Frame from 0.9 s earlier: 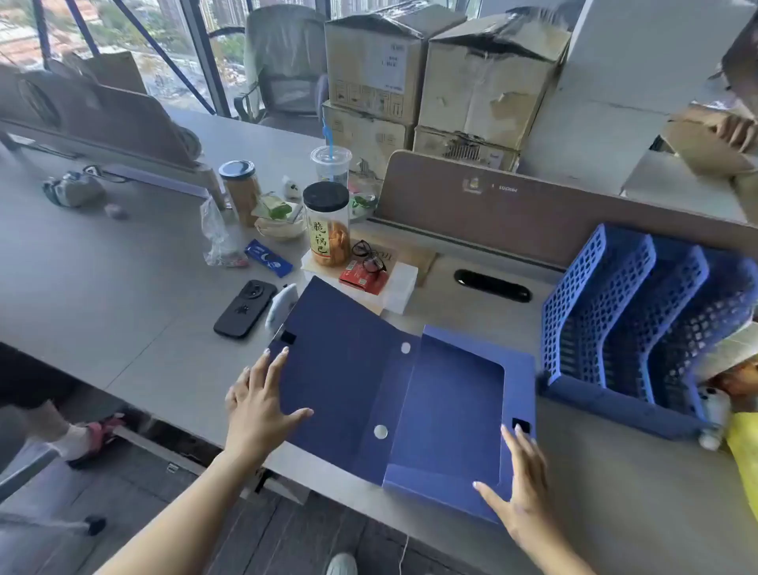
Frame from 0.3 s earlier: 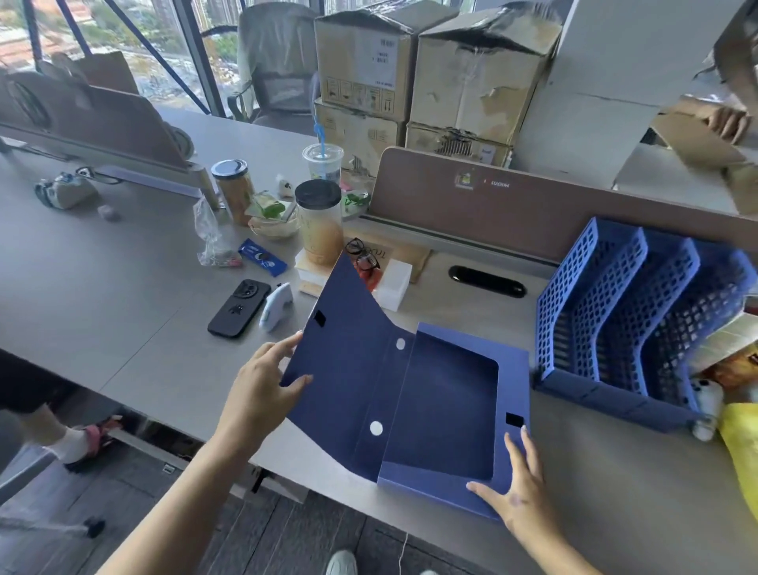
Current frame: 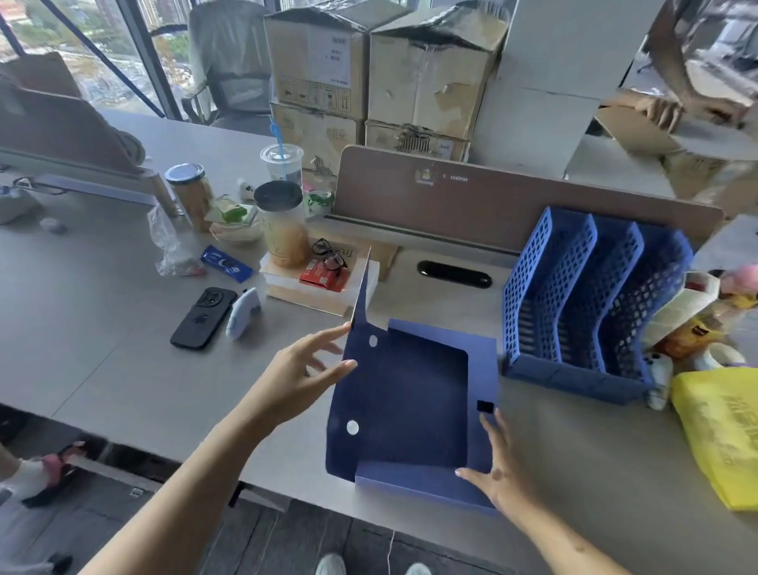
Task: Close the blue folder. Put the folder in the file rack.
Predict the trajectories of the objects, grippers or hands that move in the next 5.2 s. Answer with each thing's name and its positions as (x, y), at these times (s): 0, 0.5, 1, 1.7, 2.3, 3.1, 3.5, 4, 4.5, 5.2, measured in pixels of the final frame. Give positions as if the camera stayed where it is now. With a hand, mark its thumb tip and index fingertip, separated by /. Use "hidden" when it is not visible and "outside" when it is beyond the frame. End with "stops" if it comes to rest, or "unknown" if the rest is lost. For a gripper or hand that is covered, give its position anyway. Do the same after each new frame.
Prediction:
blue box folder: (415, 409) (410, 395) (439, 407) (435, 413) (437, 412) (508, 322) (605, 325) (619, 286) (599, 256) (578, 255)
left hand: (350, 360)/(349, 324) (410, 397)/(367, 356) (446, 415)/(393, 364) (446, 422)/(400, 366) (443, 419)/(399, 363) (496, 347)/(459, 275) (608, 293)/(569, 266) (653, 234)/(601, 211) (615, 270)/(600, 197) (575, 299)/(580, 217)
right hand: (455, 465)/(483, 411) (462, 393)/(466, 363) (486, 429)/(502, 397) (489, 442)/(503, 405) (483, 418)/(503, 414) (563, 322)/(618, 260) (648, 325)/(701, 285) (639, 286)/(702, 268) (576, 302)/(627, 288) (552, 315)/(595, 306)

